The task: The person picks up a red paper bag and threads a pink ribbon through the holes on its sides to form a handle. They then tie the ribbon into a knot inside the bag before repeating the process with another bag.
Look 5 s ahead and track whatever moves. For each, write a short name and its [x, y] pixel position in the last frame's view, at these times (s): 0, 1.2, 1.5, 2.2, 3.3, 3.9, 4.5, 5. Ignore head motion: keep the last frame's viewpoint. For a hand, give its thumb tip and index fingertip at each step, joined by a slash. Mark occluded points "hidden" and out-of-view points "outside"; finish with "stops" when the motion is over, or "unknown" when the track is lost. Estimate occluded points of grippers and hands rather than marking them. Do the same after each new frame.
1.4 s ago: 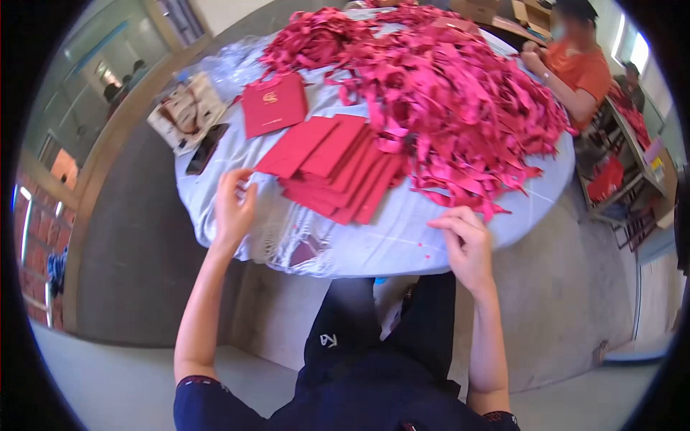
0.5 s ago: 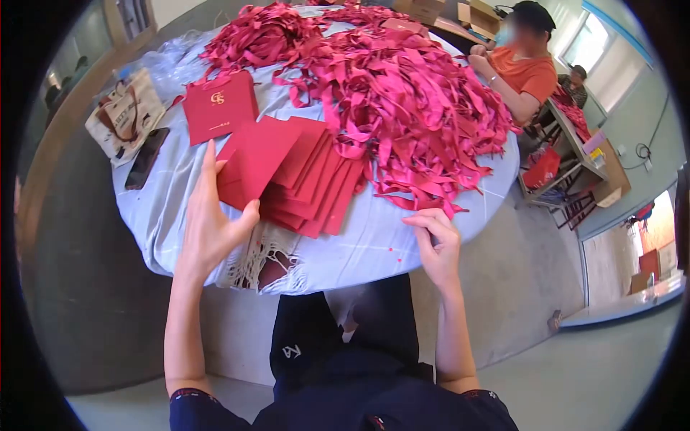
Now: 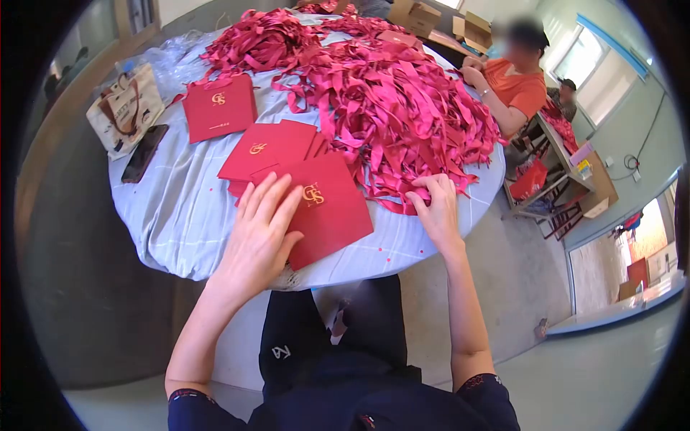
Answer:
red paper bag: [318, 208] [345, 195] [364, 210] [360, 217] [346, 218] [343, 221] [357, 217] [357, 216]
pink ribbon: [415, 199] [431, 207] [428, 203] [443, 222] [357, 278] [360, 282] [374, 235] [376, 235]
left hand: [297, 240]/[298, 189] [301, 186]/[300, 173] [314, 211]/[322, 203] [305, 193]/[305, 188] [308, 186]/[316, 175] [320, 189]/[329, 185] [323, 192]/[332, 186] [332, 196]/[338, 188]
right hand: [413, 193]/[419, 183] [441, 207]/[435, 203] [445, 214]/[446, 200] [380, 206]/[391, 204] [349, 202]/[340, 201] [348, 207]/[352, 211] [353, 209]/[357, 212] [359, 212]/[363, 214]

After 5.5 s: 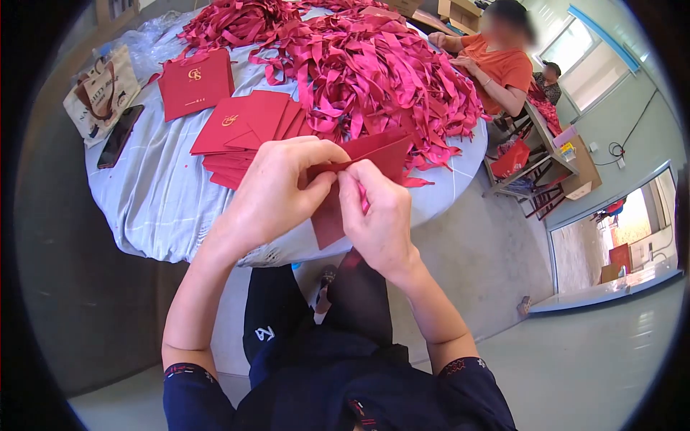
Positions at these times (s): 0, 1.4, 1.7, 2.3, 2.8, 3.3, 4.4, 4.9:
red paper bag: [361, 162] [377, 209] [384, 206] [389, 208] [397, 199] [400, 196] [402, 185] [418, 187]
pink ribbon: [362, 199] [365, 231] [366, 226] [376, 220] [359, 189] [358, 177] [422, 247] [477, 236]
left hand: [327, 177]/[340, 159] [344, 186]/[351, 164] [343, 186]/[354, 174] [354, 193]/[355, 183] [353, 199]/[356, 192] [357, 201]/[370, 189] [350, 169]/[364, 161] [383, 167]/[390, 156]
right hand: [342, 177]/[347, 180] [376, 151]/[377, 144] [366, 167]/[371, 169] [358, 156]/[363, 162] [330, 91]/[333, 99] [330, 83]/[329, 87] [435, 274]/[416, 266] [511, 270]/[489, 256]

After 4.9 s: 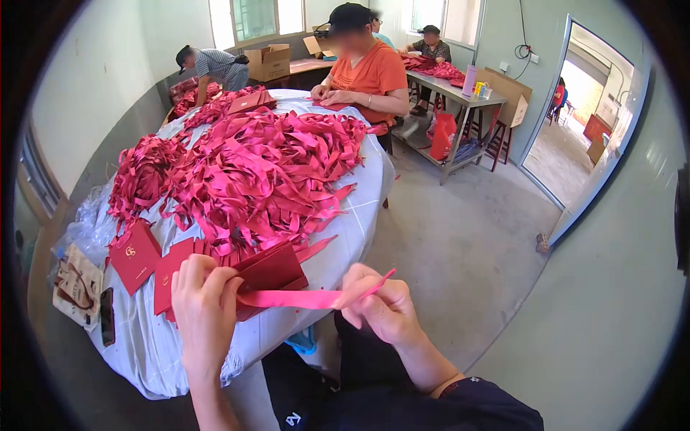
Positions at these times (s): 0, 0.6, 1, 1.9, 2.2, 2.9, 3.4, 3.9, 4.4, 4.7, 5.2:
red paper bag: [267, 277] [273, 280] [261, 284] [259, 282] [262, 281] [274, 286] [282, 291] [283, 289] [279, 289] [287, 280] [291, 280]
pink ribbon: [307, 298] [293, 310] [270, 311] [270, 314] [277, 314] [297, 272] [292, 291] [300, 291] [291, 291] [276, 263] [283, 232]
left hand: [231, 281]/[229, 272] [253, 263]/[252, 257] [242, 263]/[244, 255] [245, 270]/[243, 254] [251, 272]/[248, 257] [265, 275]/[264, 256] [269, 283]/[258, 270] [269, 284]/[254, 268] [270, 284]/[264, 272] [277, 287]/[276, 281] [288, 291]/[276, 282]
right hand: [370, 304]/[340, 303] [304, 276]/[290, 287] [274, 275]/[270, 286] [267, 272]/[270, 281] [270, 269]/[274, 279] [276, 265]/[282, 264] [278, 271]/[279, 262] [275, 268]/[286, 265] [269, 256]/[274, 257] [255, 225]/[255, 230] [286, 177]/[260, 212]

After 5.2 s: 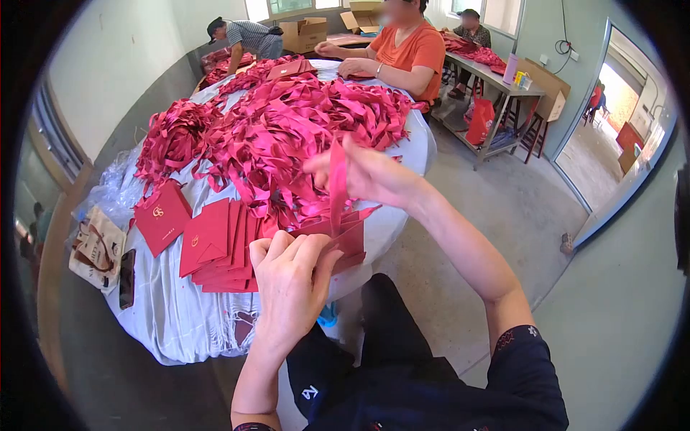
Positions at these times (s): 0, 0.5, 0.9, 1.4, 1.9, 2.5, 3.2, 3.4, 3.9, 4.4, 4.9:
red paper bag: [343, 244] [338, 253] [308, 259] [316, 280] [318, 288] [335, 252] [286, 269] [266, 267] [276, 269] [281, 267] [269, 256]
pink ribbon: [337, 194] [333, 195] [311, 236] [305, 247] [308, 243] [329, 214] [286, 228] [257, 217] [272, 217] [287, 217] [301, 217]
left hand: [338, 256]/[327, 245] [325, 245]/[320, 240] [240, 231]/[235, 224] [282, 234]/[291, 236] [281, 224]/[285, 224] [335, 266]/[283, 214] [326, 303]/[251, 229] [300, 281]/[233, 224] [265, 259]/[250, 236] [271, 260]/[265, 246] [261, 273]/[255, 266]
right hand: [346, 136]/[313, 171] [320, 209]/[315, 218] [319, 191]/[318, 209] [310, 212]/[310, 223] [314, 224]/[313, 228] [343, 179]/[335, 191] [270, 252]/[262, 230] [237, 256]/[241, 233] [269, 239]/[261, 228] [288, 254]/[281, 239] [298, 268]/[288, 251]

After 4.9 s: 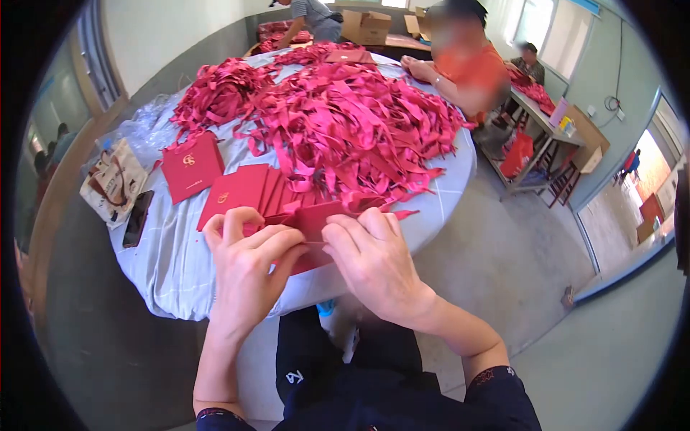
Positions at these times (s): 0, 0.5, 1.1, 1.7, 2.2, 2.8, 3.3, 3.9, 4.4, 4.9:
red paper bag: [313, 232] [323, 229] [329, 240] [309, 227] [319, 228] [321, 241] [326, 246] [332, 207] [345, 200] [327, 241]
pink ribbon: [356, 201] [327, 194] [303, 183] [284, 174] [304, 170] hidden hidden [322, 175] [341, 184] [344, 200]
pink ribbon: hidden [398, 197] [412, 192] [390, 106] [390, 215] [348, 278] [344, 238] [346, 243] [349, 244] [346, 268]
left hand: [300, 247]/[296, 238] [277, 230]/[278, 223] [277, 210]/[282, 216] [272, 216]/[269, 215] [277, 217]/[276, 209] [290, 224]/[297, 214] [292, 227]/[301, 217] [308, 234]/[313, 212] [320, 236]/[326, 215] [310, 242]/[318, 220]
right hand: [337, 251]/[334, 231] [413, 207]/[413, 192] [422, 198]/[423, 195] [435, 85]/[423, 72] [401, 147]/[387, 138] [323, 227]/[317, 216] [320, 230]/[322, 225] [331, 232]/[333, 225] [333, 227]/[341, 224] [340, 229]/[344, 219]

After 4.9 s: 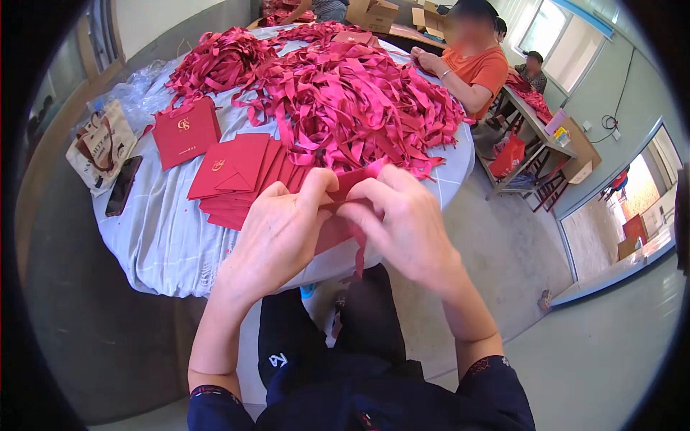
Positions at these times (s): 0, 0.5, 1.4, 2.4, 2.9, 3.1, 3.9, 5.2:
red paper bag: [340, 215] [353, 217] [372, 207] [357, 201] [372, 203] [384, 201] [362, 216] [357, 229]
pink ribbon: [361, 175] [369, 178] [382, 184] [363, 163] [379, 177] hidden hidden hidden
pink ribbon: [358, 246] [352, 237] [337, 191] [358, 251] [456, 245] [462, 249] [369, 229] [371, 213]
left hand: [320, 215]/[332, 193] [326, 216]/[327, 186] [332, 220]/[353, 203] [319, 196]/[336, 178] [342, 204]/[341, 192] [351, 195]/[375, 173] [361, 183]/[364, 175] [357, 193]/[366, 190]
right hand: [355, 204]/[360, 194] [337, 191]/[342, 192] [331, 99]/[328, 108] [387, 303]/[365, 305] [508, 260]/[478, 256] [518, 254]/[485, 243] [391, 200]/[379, 201] [381, 198]/[379, 205]

